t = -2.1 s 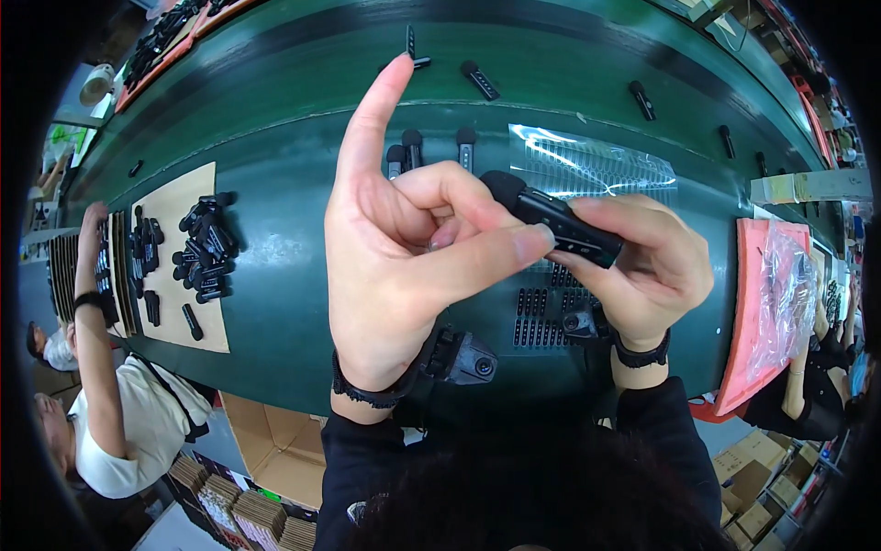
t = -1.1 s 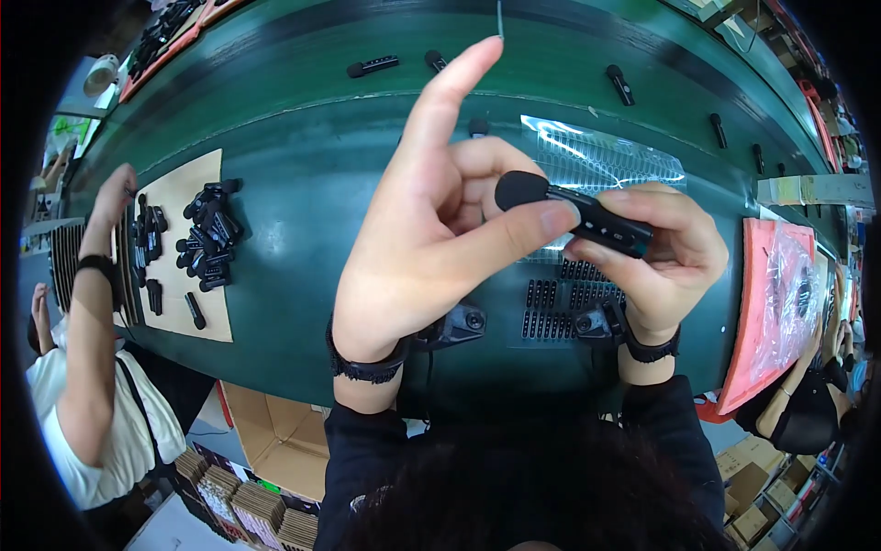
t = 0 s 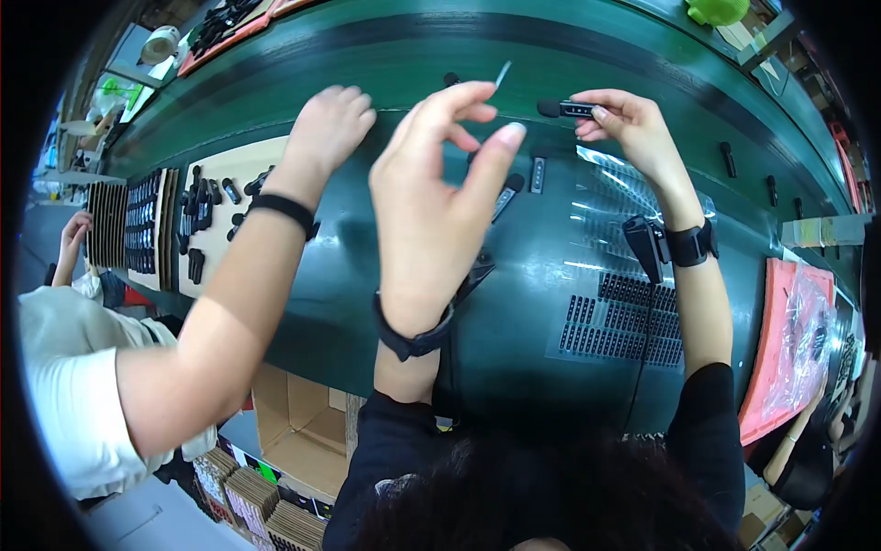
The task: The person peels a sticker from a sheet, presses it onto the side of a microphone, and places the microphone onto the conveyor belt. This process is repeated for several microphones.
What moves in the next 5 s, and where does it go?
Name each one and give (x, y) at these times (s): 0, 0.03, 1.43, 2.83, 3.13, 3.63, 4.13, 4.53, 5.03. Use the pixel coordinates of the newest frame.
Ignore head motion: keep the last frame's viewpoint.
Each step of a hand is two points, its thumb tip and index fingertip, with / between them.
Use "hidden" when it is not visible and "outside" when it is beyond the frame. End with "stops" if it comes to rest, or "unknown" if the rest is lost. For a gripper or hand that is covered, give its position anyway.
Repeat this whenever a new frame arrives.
black clip-on microphone: (567, 109) (559, 109) (637, 199) (623, 219) (561, 154) (321, 175) (334, 176) (349, 177) (349, 177)
black clip-on microphone: (496, 80) (496, 80) (496, 80) (496, 80) (496, 80) (468, 70) (545, 110) (601, 206) (628, 238)
black sticker strip: (502, 74) (492, 75) (631, 236) (643, 227) (575, 156) hidden hidden hidden hidden
black sticker strip: hidden hidden hidden hidden hidden hidden (372, 129) (617, 237) (640, 253)
left hand: (503, 135)/(480, 83) (485, 132)/(463, 84) (603, 230)/(578, 223) (606, 213)/(608, 202) (545, 147)/(540, 138) (323, 168)/(314, 168) (364, 133)/(344, 101) (581, 227)/(548, 190) (606, 248)/(575, 213)
right hand: (589, 109)/(570, 98) (579, 109)/(561, 100) (625, 208)/(643, 169) (628, 242)/(635, 196) (583, 158)/(561, 133) (456, 73)/(485, 70) (568, 105)/(546, 103) (616, 224)/(616, 189) (623, 267)/(641, 228)

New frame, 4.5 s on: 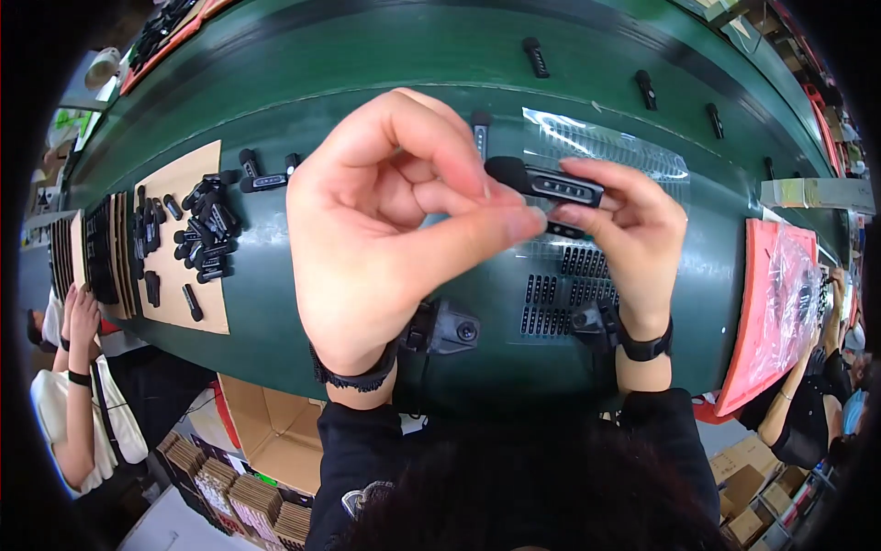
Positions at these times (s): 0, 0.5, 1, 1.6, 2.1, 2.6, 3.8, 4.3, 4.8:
black clip-on microphone: (545, 182) (572, 226) (583, 239) (584, 217) (546, 170) (269, 145) (273, 170) stops
black clip-on microphone: (535, 56) (535, 56) (535, 56) (535, 56) (535, 56) (407, 42) (558, 161) (600, 198) (610, 225)
black sticker strip: (559, 230) (595, 247) (606, 262) (612, 238) hidden hidden hidden hidden hidden
black sticker strip: hidden hidden hidden hidden hidden hidden hidden (614, 284) (614, 250)
black sticker strip: hidden hidden hidden hidden hidden hidden hidden (596, 81) (496, 36)
left hand: (511, 218)/(452, 179) (548, 241)/(495, 205) (557, 254)/(520, 224) (582, 230)/(585, 196) (533, 167)/(538, 143) (264, 141)/(268, 141) (591, 264)/(597, 260) (585, 262)/(526, 86) (561, 241)/(486, 73)
right hand: (566, 201)/(564, 159) (578, 255)/(597, 208) (579, 271)/(609, 223) (605, 247)/(619, 202) (592, 172)/(568, 143) (391, 55)/(425, 49) (562, 163)/(557, 154) (590, 208)/(598, 168) (610, 257)/(614, 201)

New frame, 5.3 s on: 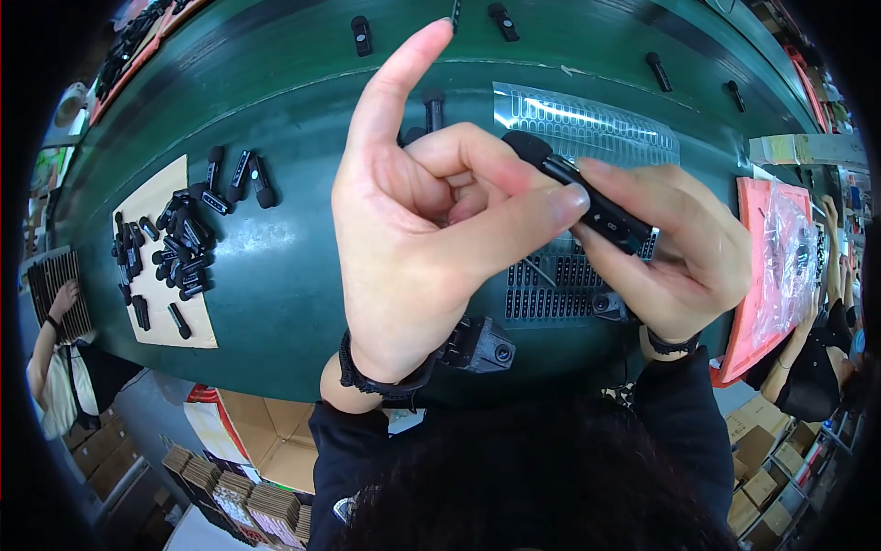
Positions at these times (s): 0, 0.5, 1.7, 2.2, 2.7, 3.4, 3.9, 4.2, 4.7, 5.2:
black clip-on microphone: (578, 191) (584, 199) (202, 197) (199, 201) (194, 206) (194, 206) (194, 206) (194, 206) hidden hidden
black clip-on microphone: (361, 34) (361, 34) (283, 49) outside (405, 161) (384, 184) (419, 159) (286, 103) (195, 198) (218, 185)
black clip-on microphone: (502, 22) (502, 22) (502, 22) (502, 22) (502, 22) (502, 22) (502, 22) (502, 22) (271, 51) outside
black sticker strip: (456, 14) (479, 19) hidden (208, 129) (477, 194) (488, 209) (494, 159) hidden hidden hidden
left hand: (538, 200)/(454, 48) (554, 214)/(453, 49) (195, 174)/(161, 178) (183, 152)/(175, 155) (392, 213)/(362, 197) (408, 210)/(372, 196) (449, 164)/(428, 131) (313, 96)/(300, 88) (199, 190)/(196, 194) (208, 182)/(201, 177)
right hand: (594, 223)/(594, 160) (598, 231)/(608, 175) (264, 71)/(301, 49) outside (476, 194)/(470, 127) (489, 225)/(484, 153) (507, 180)/(484, 124) (365, 76)/(334, 58) (263, 66)/(287, 38) outside

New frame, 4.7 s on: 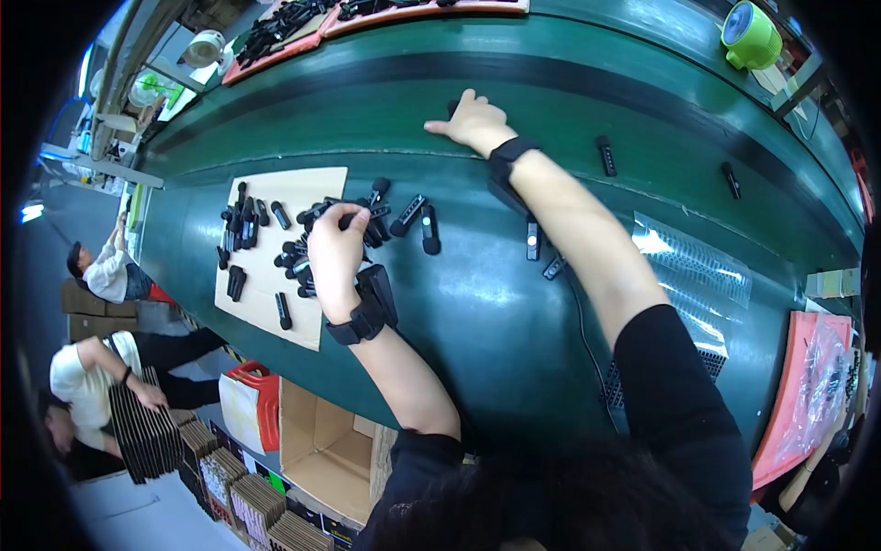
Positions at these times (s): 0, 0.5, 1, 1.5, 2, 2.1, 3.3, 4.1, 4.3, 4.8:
black clip-on microphone: (361, 214) (382, 211) hidden hidden hidden hidden hidden hidden hidden hidden
black clip-on microphone: (454, 109) (573, 102) (633, 265) (644, 292) (653, 283) (654, 280) (395, 198) (419, 172) stops
black clip-on microphone: (606, 156) (606, 156) (606, 156) (606, 156) (606, 156) (606, 156) (475, 109) (622, 289) (623, 290) (628, 269)
black sticker strip: hidden hidden (664, 326) (662, 318) (676, 308) (676, 305) hidden hidden hidden hidden
black sticker strip: hidden hidden hidden hidden hidden hidden hidden (636, 316) (637, 314) (650, 300)
left hand: (365, 208)/(356, 208) (372, 204)/(362, 195) (614, 314)/(601, 210) (626, 313)/(602, 222) (615, 270)/(620, 237) (619, 271)/(626, 246) (377, 202)/(359, 183) (597, 311)/(564, 241) (600, 306)/(566, 240) (584, 251)/(587, 227)
right hand: (441, 118)/(465, 100) (594, 104)/(571, 93) (644, 290)/(656, 251) (649, 318)/(666, 283) (655, 312)/(671, 276) (656, 310)/(672, 273) (475, 126)/(496, 118) (625, 319)/(632, 279) (623, 314)/(632, 278) (635, 303)/(643, 267)

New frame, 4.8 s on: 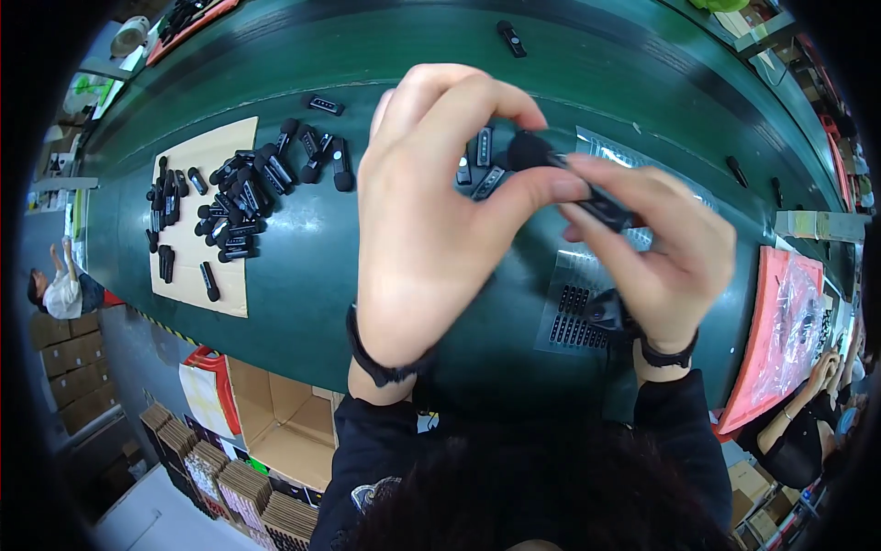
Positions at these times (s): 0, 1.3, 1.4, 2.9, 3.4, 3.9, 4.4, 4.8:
black clip-on microphone: (511, 39) outside (519, 8) (707, 297) (705, 297) (704, 297) (694, 280) (662, 249)
black sticker strip: hidden hidden hidden (709, 321) (704, 310) (709, 316) (704, 291) hidden
black sticker strip: hidden hidden hidden (714, 160) (702, 152) (714, 164) (695, 134) (662, 86)
left hand: (504, 151)/(500, 113) (292, 127)/(283, 113) (325, 118)/(317, 102) (684, 305)/(676, 164) (689, 292)/(667, 161) (683, 283)/(683, 164) (685, 279)/(667, 147) (645, 241)/(632, 110)
right hand: (581, 216)/(586, 166) outside (522, 10)/(506, 10) (679, 308)/(708, 266) (679, 306)/(713, 271) (681, 302)/(709, 271) (685, 295)/(699, 254) (679, 256)/(662, 220)

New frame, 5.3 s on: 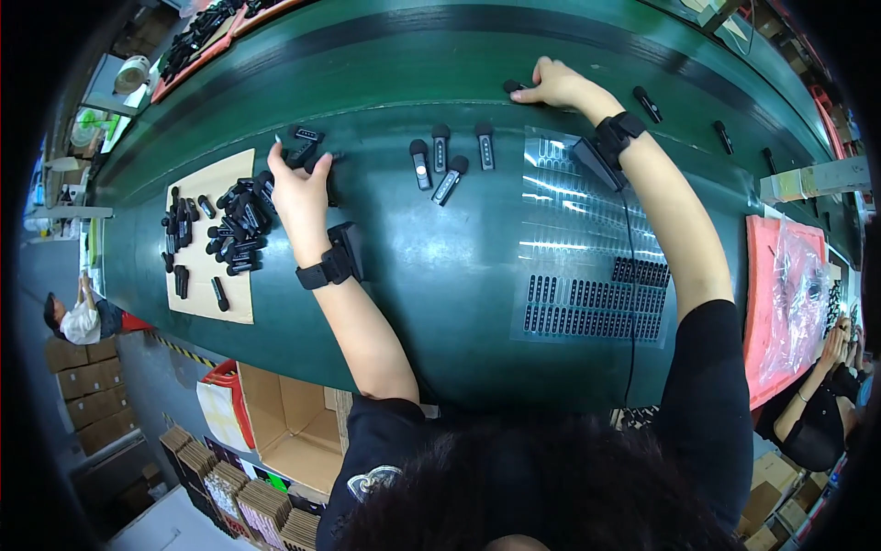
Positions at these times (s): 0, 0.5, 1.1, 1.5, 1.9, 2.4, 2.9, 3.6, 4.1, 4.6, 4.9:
black clip-on microphone: (311, 165) (315, 172) (324, 186) stops
black clip-on microphone: (523, 90) (544, 108) (548, 188) (548, 189) (551, 178) (513, 152) (326, 158) (321, 164) stops
black clip-on microphone: (647, 103) (647, 103) (647, 103) (647, 103) (647, 103) (647, 103) (541, 71) (529, 187) (538, 201) (553, 211) (565, 204)
black sticker strip: (502, 108) (466, 159) (564, 205) (572, 206) (578, 194) hidden hidden hidden hidden hidden hidden
black sticker strip: hidden hidden hidden hidden hidden hidden hidden (541, 218) (551, 215) (567, 227) (577, 214)
left hand: (325, 155)/(281, 140) (430, 154)/(420, 149) (529, 195)/(510, 205) (539, 197)/(515, 204) (514, 175)/(500, 175) (509, 149)/(496, 140) (330, 153)/(313, 153) (501, 213)/(449, 100) (513, 211)/(452, 97) (520, 212)/(475, 113) (522, 202)/(519, 173)
right hand: (511, 87)/(533, 72) (553, 125)/(554, 91) (561, 217)/(565, 169) (559, 218)/(566, 174) (562, 205)/(565, 163) (547, 165)/(531, 133) (534, 75)/(550, 65) (536, 202)/(527, 158) (541, 222)/(534, 175) (551, 229)/(544, 183) (552, 218)/(553, 172)

